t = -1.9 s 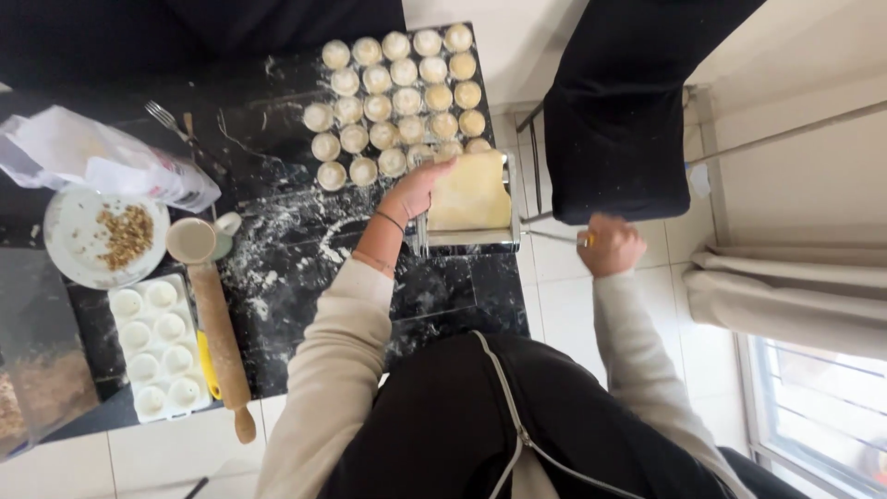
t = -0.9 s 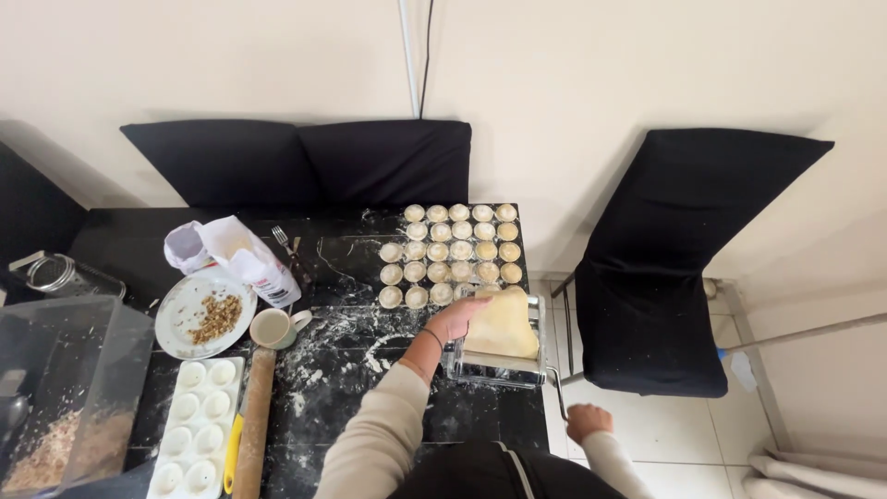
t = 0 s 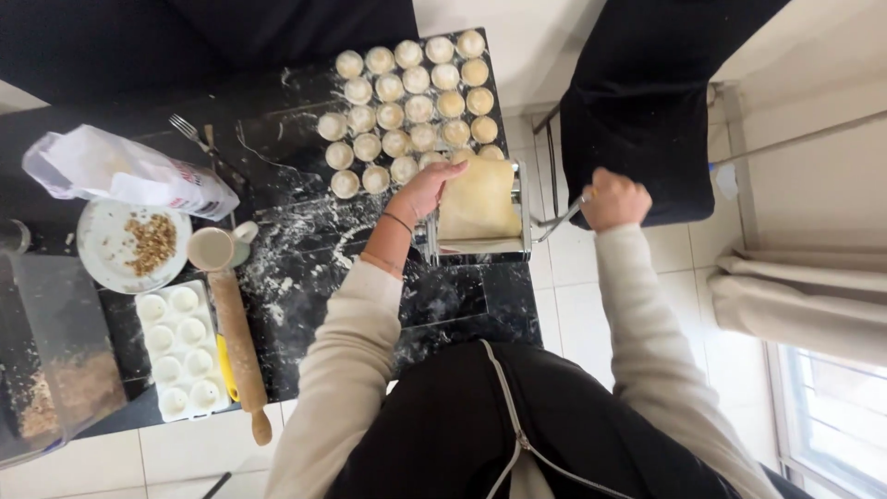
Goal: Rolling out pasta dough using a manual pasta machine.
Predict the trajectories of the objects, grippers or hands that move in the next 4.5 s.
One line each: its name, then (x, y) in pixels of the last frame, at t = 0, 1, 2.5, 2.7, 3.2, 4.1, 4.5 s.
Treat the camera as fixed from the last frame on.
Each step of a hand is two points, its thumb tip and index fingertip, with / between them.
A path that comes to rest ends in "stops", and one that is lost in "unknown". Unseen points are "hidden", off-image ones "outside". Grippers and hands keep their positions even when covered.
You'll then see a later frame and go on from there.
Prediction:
pasta machine crank with orange handle: (577, 209) (545, 256) (546, 210) (545, 207) (541, 200) (543, 197) (557, 206)
left hand: (460, 161)/(466, 172) (473, 173)/(477, 172) (492, 198)/(482, 168) (493, 194)/(482, 147) (479, 190)/(482, 158) (457, 200)/(441, 180) (453, 197)/(437, 185)
right hand: (597, 184)/(600, 193) (548, 261)/(557, 265) (560, 194)/(557, 196) (557, 195)/(555, 196) (547, 191)/(552, 190) (541, 173)/(542, 161) (493, 222)/(507, 203)

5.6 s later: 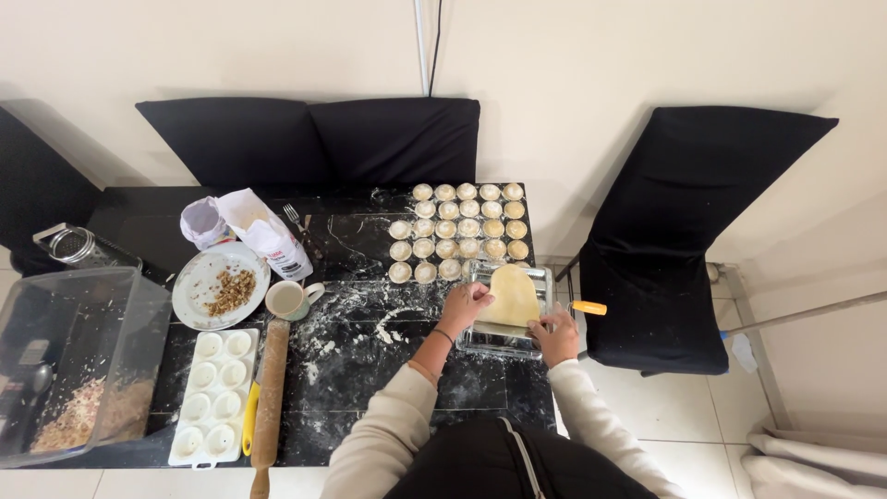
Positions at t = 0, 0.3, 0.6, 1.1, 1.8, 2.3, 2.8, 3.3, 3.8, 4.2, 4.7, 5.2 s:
pasta dough sheet: (510, 298) (512, 297) (514, 297) (502, 305) (500, 318) (505, 320) (502, 320) (505, 328) (501, 311) (505, 306) (498, 299) (500, 294)
pasta machine crank with orange handle: (577, 306) (577, 306) (577, 306) (575, 310) (554, 367) (571, 415) (573, 336) (562, 351) (565, 392) (579, 379) (575, 316) (563, 286)
left hand: (494, 296)/(488, 295) (496, 302)/(483, 300) (493, 303)/(480, 300) (489, 286)/(475, 283) (504, 299)/(491, 304) (507, 301)/(496, 304) (507, 302)/(499, 306) (502, 311)/(488, 314) (487, 298)/(486, 288) (489, 300)/(488, 288) (484, 290)/(480, 281) (492, 284)/(482, 283)
right hand: (530, 324)/(541, 322) (538, 320)/(546, 320) (539, 320)/(549, 318) (570, 334)/(577, 307) (557, 369)/(562, 367) (580, 424)/(586, 428) (603, 323)/(603, 334) (572, 338)/(574, 346) (578, 402)/(578, 407) (591, 389)/(595, 394) (596, 306)/(599, 312) (578, 267)/(578, 270)

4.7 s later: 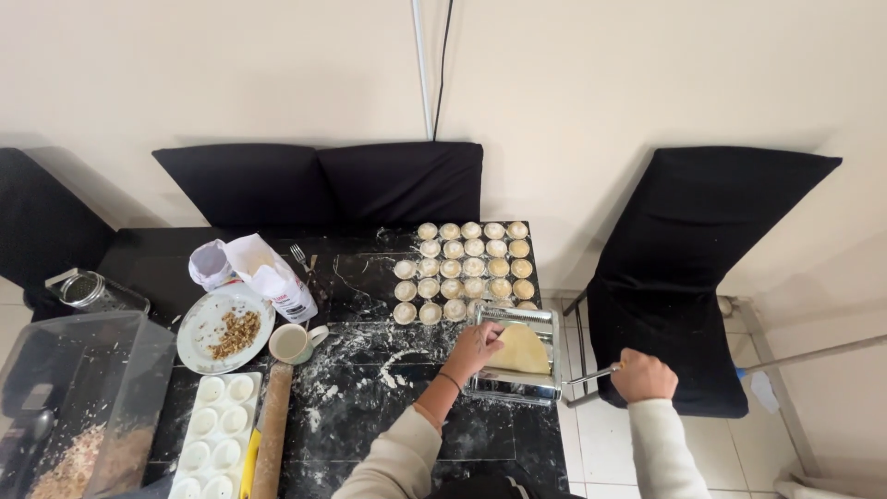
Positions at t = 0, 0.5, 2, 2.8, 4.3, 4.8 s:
pasta dough sheet: (520, 351) (521, 346) (527, 354) (535, 372) hidden hidden
pasta machine crank with orange handle: (601, 373) (586, 336) (608, 378) (571, 410) (572, 361) (580, 426)
left hand: (505, 341)/(500, 331) (512, 334)/(502, 333) (509, 344)/(508, 338) (531, 386)/(536, 355) (537, 384)/(536, 347) (540, 385)/(538, 347)
right hand: (623, 361)/(627, 367) (600, 315)/(601, 318) (629, 359)/(634, 370) (575, 414)/(579, 411) (580, 344)/(580, 348) (587, 439)/(590, 442)

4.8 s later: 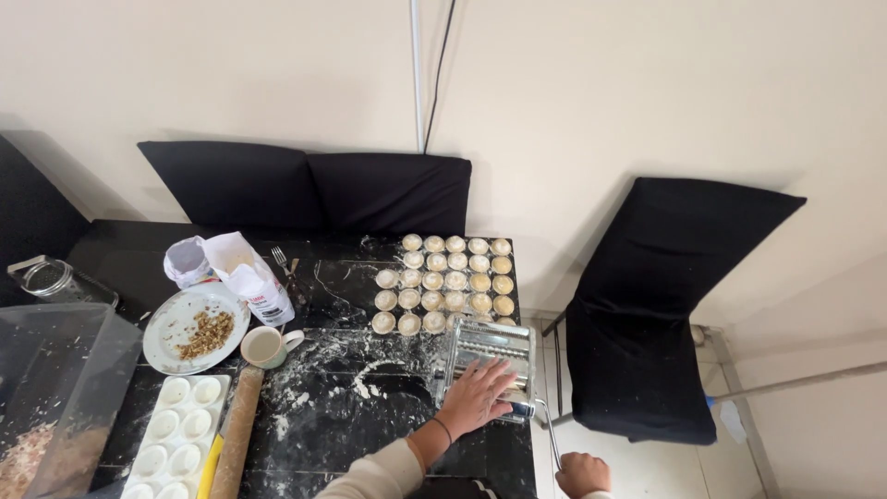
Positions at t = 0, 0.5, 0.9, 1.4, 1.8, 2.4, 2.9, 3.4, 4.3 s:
pasta machine crank with orange handle: (556, 455) (580, 388) (566, 357) (554, 425) (580, 445) (580, 359) (564, 423) (575, 432) (606, 377)
right hand: (562, 469)/(565, 472) (598, 372)/(603, 383) (577, 341)/(576, 345) (557, 430)/(555, 429) (586, 454)/(593, 462) (591, 337)/(597, 339) (563, 435)/(567, 430) (577, 451)/(585, 447) (619, 376)/(622, 361)

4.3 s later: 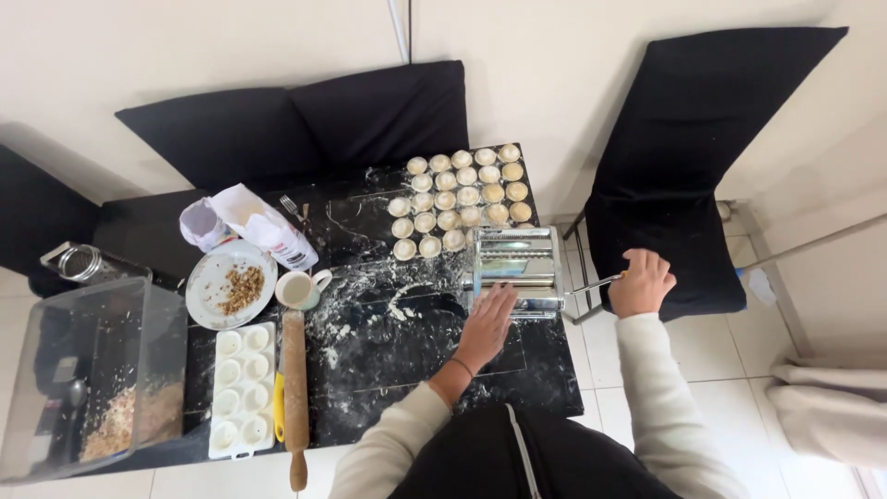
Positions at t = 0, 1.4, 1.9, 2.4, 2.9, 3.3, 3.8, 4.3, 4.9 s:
pasta dough sheet: hidden hidden hidden hidden (512, 336) (522, 344) (533, 342) (538, 339) (521, 344)
pasta machine crank with orange handle: (604, 281) (644, 278) stops
left hand: (509, 321)/(516, 291) (497, 337)/(485, 326) (506, 337)/(497, 343) (508, 334)/(507, 338) (520, 360)/(524, 351) (514, 368)/(516, 335) (533, 370)/(551, 352) (543, 369)/(554, 362) (491, 346)/(508, 341)
right hand: (622, 272)/(624, 257) (531, 333)/(536, 325) (529, 346)/(531, 333) (530, 351)/(533, 334) (525, 330)/(517, 332) (528, 356)/(521, 359) (558, 357)/(549, 361) (564, 355)/(577, 334) (562, 353)/(558, 334)

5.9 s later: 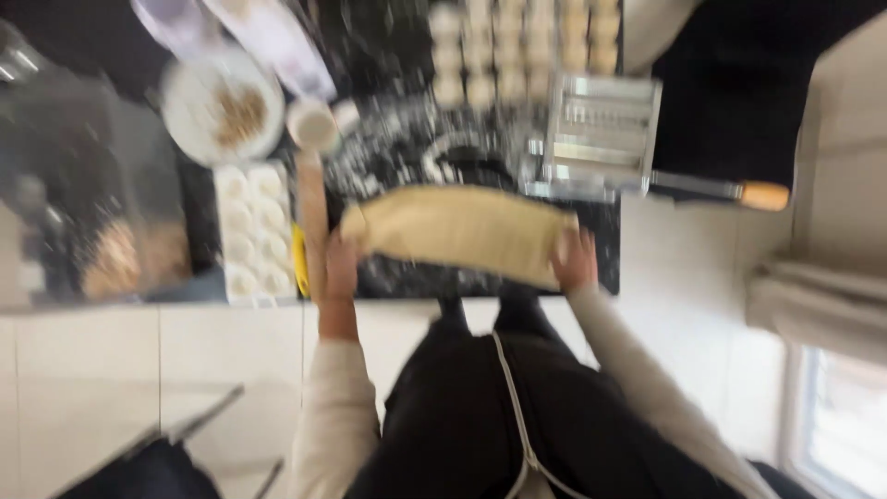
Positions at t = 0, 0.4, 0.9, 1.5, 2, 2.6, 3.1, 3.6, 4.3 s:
pasta dough sheet: (460, 230) (469, 230) (471, 229) (472, 229) (478, 237) (466, 235) (463, 224) stops
left hand: (357, 241)/(351, 227) (381, 211)/(359, 190) (370, 197)/(358, 196) (350, 197)/(342, 193) (348, 199)/(341, 200) (331, 208)/(332, 189) (348, 188)/(342, 180) (428, 233)/(422, 217) (353, 220)/(338, 189)
right hand: (547, 243)/(560, 225) (550, 250)/(571, 232) (558, 237)/(566, 238) (604, 255)/(608, 252) (598, 249)/(601, 251) (606, 242)/(613, 240) (556, 248)/(560, 238) (542, 254)/(540, 245) (384, 166)/(377, 153)

